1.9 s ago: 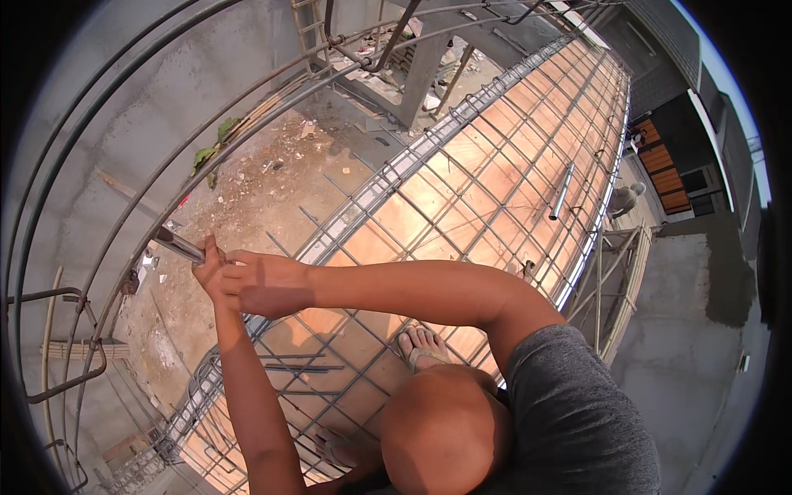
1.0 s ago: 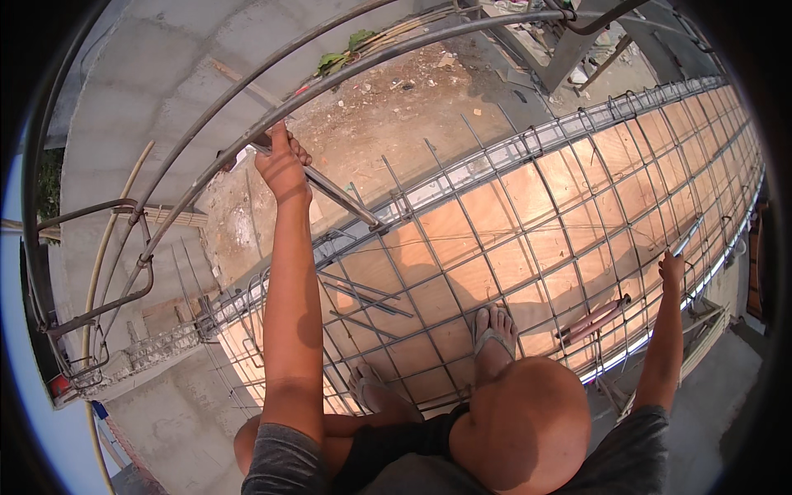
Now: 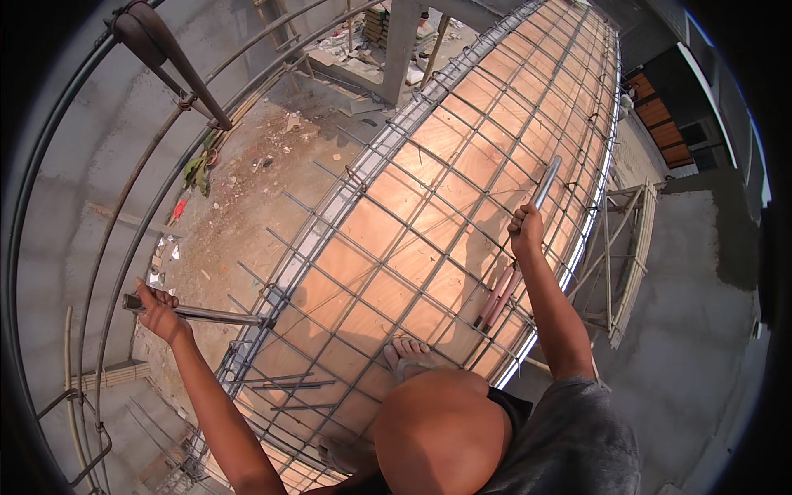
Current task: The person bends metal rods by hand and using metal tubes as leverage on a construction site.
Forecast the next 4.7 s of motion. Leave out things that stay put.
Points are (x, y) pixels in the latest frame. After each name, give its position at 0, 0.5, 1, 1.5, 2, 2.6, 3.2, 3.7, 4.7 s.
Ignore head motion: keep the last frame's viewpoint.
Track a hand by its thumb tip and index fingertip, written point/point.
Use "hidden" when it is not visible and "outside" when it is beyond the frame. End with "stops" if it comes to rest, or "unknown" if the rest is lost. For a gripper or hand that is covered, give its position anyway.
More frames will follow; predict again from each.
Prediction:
dark steel bending tube with socket end: (200, 313) (190, 310) (193, 311) (199, 307) (199, 305) (198, 312) (189, 327) (192, 310) hidden
shiny silver metal pipe: (538, 198) (414, 195) (316, 288) (344, 197) (239, 217) (185, 223) (182, 237) (192, 239) (180, 262)
left hand: (140, 277)/(153, 292) (141, 271)/(155, 289) (144, 272)/(157, 290) (151, 265)/(163, 280) (155, 263)/(168, 269) (153, 269)/(167, 279) (150, 303)/(158, 313) (169, 281)/(176, 293) (158, 263)/(172, 267)
right hand: (522, 205)/(526, 213) (442, 238)/(448, 216) (399, 236)/(406, 233) (363, 157)/(369, 163) (214, 151)/(229, 162) (146, 179)/(162, 190) (158, 206)/(172, 207) (172, 228)/(181, 219) (188, 243)/(193, 237)

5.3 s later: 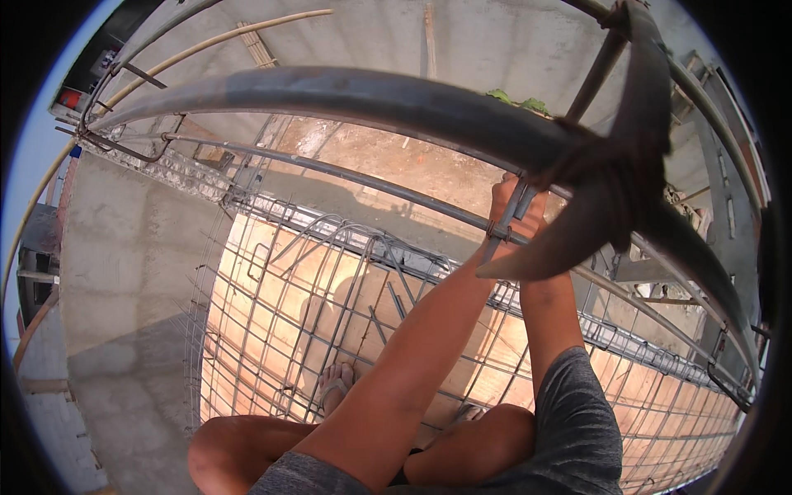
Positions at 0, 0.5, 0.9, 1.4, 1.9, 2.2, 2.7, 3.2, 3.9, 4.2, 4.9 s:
dark steel bending tube with socket end: hidden (513, 224) (437, 232) (464, 225) (500, 246) (513, 265) (485, 314) (489, 249) (496, 233) stops
shiny silver metal pipe: (525, 193) (542, 210) (536, 252) (536, 227) (614, 282) (610, 320) (600, 342) (594, 332) (594, 332) (599, 335) (602, 353)
left hand: (546, 187)/(534, 189) (541, 171)/(531, 180) (415, 153)/(421, 162) (460, 163)/(456, 180) (516, 185)/(505, 203) (538, 211)/(517, 235) (511, 301)/(493, 311) (506, 188)/(490, 207) (525, 170)/(509, 186) (523, 170)/(511, 186) (525, 176)/(509, 191)
right hand: (515, 173)/(517, 177) (548, 175)/(549, 183) (570, 210)/(568, 222) (558, 179)/(555, 190) (656, 256)/(646, 272) (644, 305)/(635, 318) (626, 329)/(616, 344) (618, 317)/(609, 331) (622, 313)/(609, 328) (630, 319)/(616, 336) (621, 335)/(612, 346)

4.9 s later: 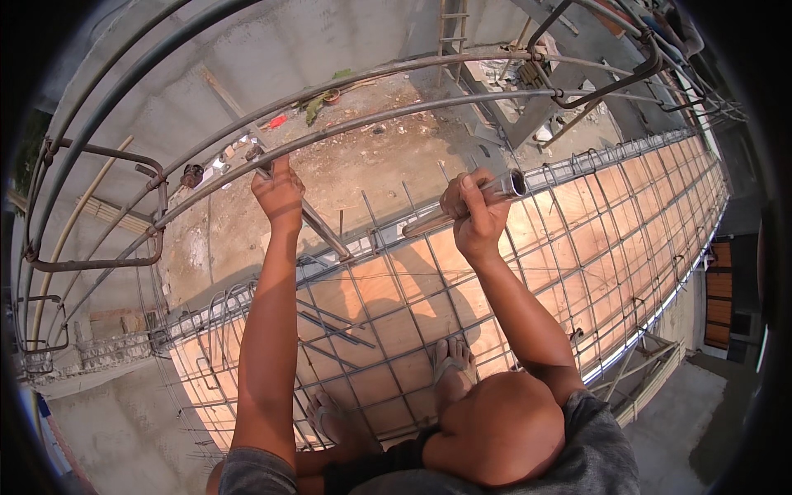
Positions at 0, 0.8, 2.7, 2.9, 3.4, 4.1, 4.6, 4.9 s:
dark steel bending tube with socket end: (303, 208) (315, 224) (365, 336) (362, 331) (366, 320) (326, 289) stops
shiny silver metal pipe: (460, 209) (457, 216) (451, 227) (446, 232) (442, 243) (449, 228) (455, 216) (437, 189)
left hand: (285, 146)/(284, 168) (303, 167)/(301, 189) (410, 390)/(379, 378) (408, 377)/(380, 367) (410, 355)/(384, 353) (344, 266)/(343, 278) (332, 262)/(337, 278) (332, 259)/(335, 281)
right hand: (461, 178)/(466, 195) (462, 188)/(468, 205) (450, 202)/(464, 218) (442, 213)/(457, 226) (431, 229)/(444, 241) (441, 208)/(452, 224) (450, 192)/(460, 209) (441, 155)/(448, 176)

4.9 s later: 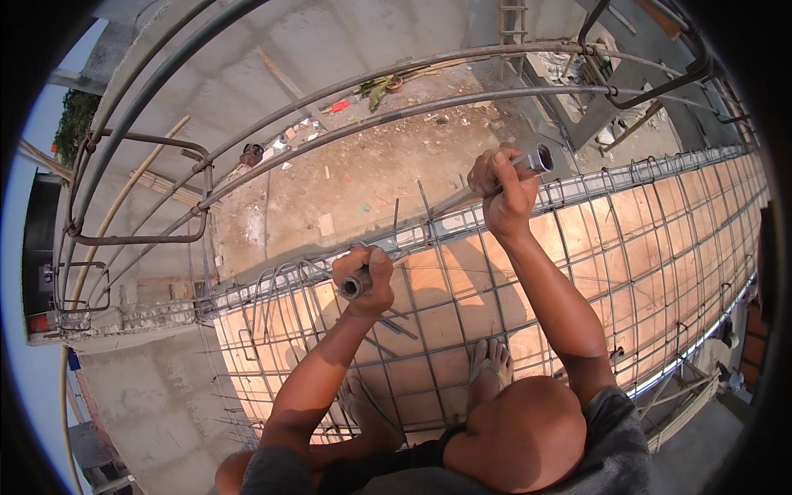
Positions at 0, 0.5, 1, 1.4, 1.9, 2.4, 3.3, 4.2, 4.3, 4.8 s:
dark steel bending tube with socket end: (365, 275) (370, 274) (371, 276) (368, 263) (373, 240) (390, 242) (399, 246) (344, 244) (351, 249) (329, 260)
shiny silver metal pipe: (486, 186) (430, 160) (412, 142) (420, 160) (458, 222) (457, 185) (466, 260) (465, 233) (460, 228) (505, 237)
left hand: (377, 248)/(379, 270) (374, 251)/(375, 272) (378, 250)/(383, 269) (377, 238)/(377, 260) (384, 215)/(381, 243) (409, 218)/(400, 245) (437, 224)/(422, 227) (367, 223)/(356, 247) (380, 238)/(362, 254) (339, 244)/(335, 259)
right hand: (492, 151)/(499, 173) (426, 120)/(427, 138) (398, 94)/(406, 105) (414, 128)/(422, 140) (507, 235)/(475, 233) (481, 192)/(485, 194) (488, 304)/(494, 286) (507, 258)/(507, 242) (513, 246)/(507, 231) (533, 290)/(542, 270)

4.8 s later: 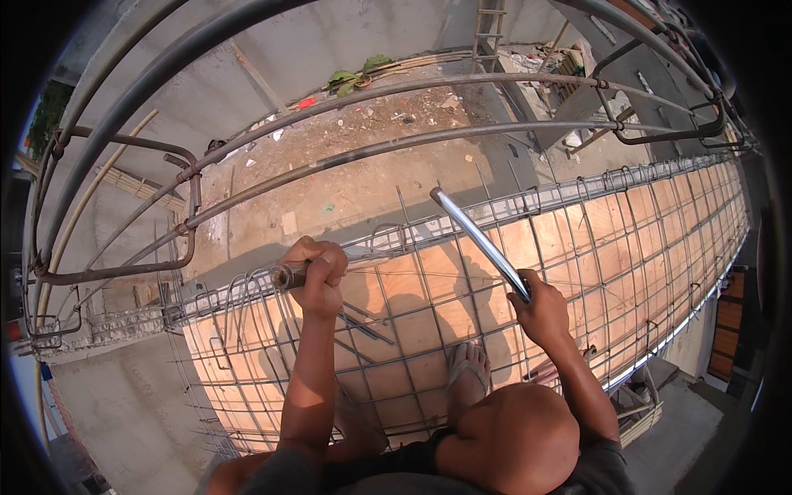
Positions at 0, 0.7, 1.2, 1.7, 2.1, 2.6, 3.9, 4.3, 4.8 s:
dark steel bending tube with socket end: (319, 271) (287, 260) (304, 266) (315, 263) (323, 260) (312, 238) (318, 255) (318, 239) (311, 224)
shiny silver metal pipe: (486, 244) (497, 270) (482, 273) (474, 261) (472, 253) (470, 250) (467, 260) (463, 259) (442, 211)
left hand: (330, 254)/(325, 269) (242, 217)/(253, 243) (287, 227)/(294, 258) (304, 236)/(302, 261) (310, 236)/(310, 259) (295, 197)/(294, 225) (318, 220)/(312, 250) (312, 202)/(308, 230) (285, 173)/(284, 189)
right hand: (513, 296)/(522, 276) (511, 320)/(521, 303) (498, 323)/(506, 308) (494, 313)/(502, 296) (496, 305)/(503, 287) (498, 297)/(504, 277) (494, 305)/(501, 283) (492, 302)/(498, 281) (492, 221)/(484, 202)

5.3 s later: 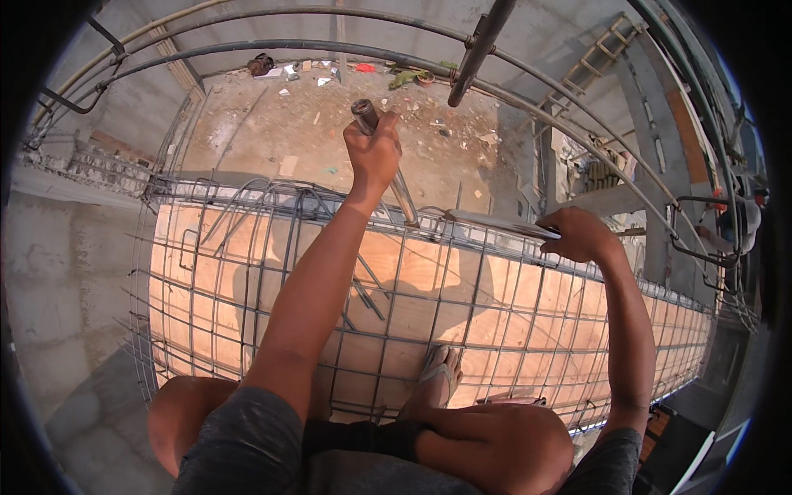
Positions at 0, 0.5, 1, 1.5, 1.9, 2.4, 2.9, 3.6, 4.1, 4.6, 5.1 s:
dark steel bending tube with socket end: (391, 167) (379, 168) (374, 168) (377, 167) (381, 166) (385, 168) (384, 158) (391, 164) (385, 181) (378, 186) (396, 188)
shiny silver metal pipe: (507, 224) (502, 231) (489, 232) (487, 234) (470, 256) (440, 275) (419, 280) (458, 272) (458, 325) (489, 320) (494, 328)
left hand: (395, 112)/(386, 128) (383, 112)/(374, 130) (367, 111)/(359, 127) (374, 111)/(363, 127) (383, 110)/(374, 132) (389, 112)/(383, 135) (382, 105)/(381, 122) (387, 116)/(381, 128) (402, 147)/(384, 161) (379, 165)/(362, 176) (395, 167)/(380, 178)
right hand: (549, 249)/(544, 228) (547, 257)/(541, 237) (522, 261)/(524, 254) (497, 246)/(501, 251) (469, 278)/(471, 276) (430, 303)/(438, 309) (403, 328)/(420, 316) (464, 319)/(474, 305) (474, 373)/(483, 358) (483, 364)/(492, 358) (488, 368)/(498, 362)

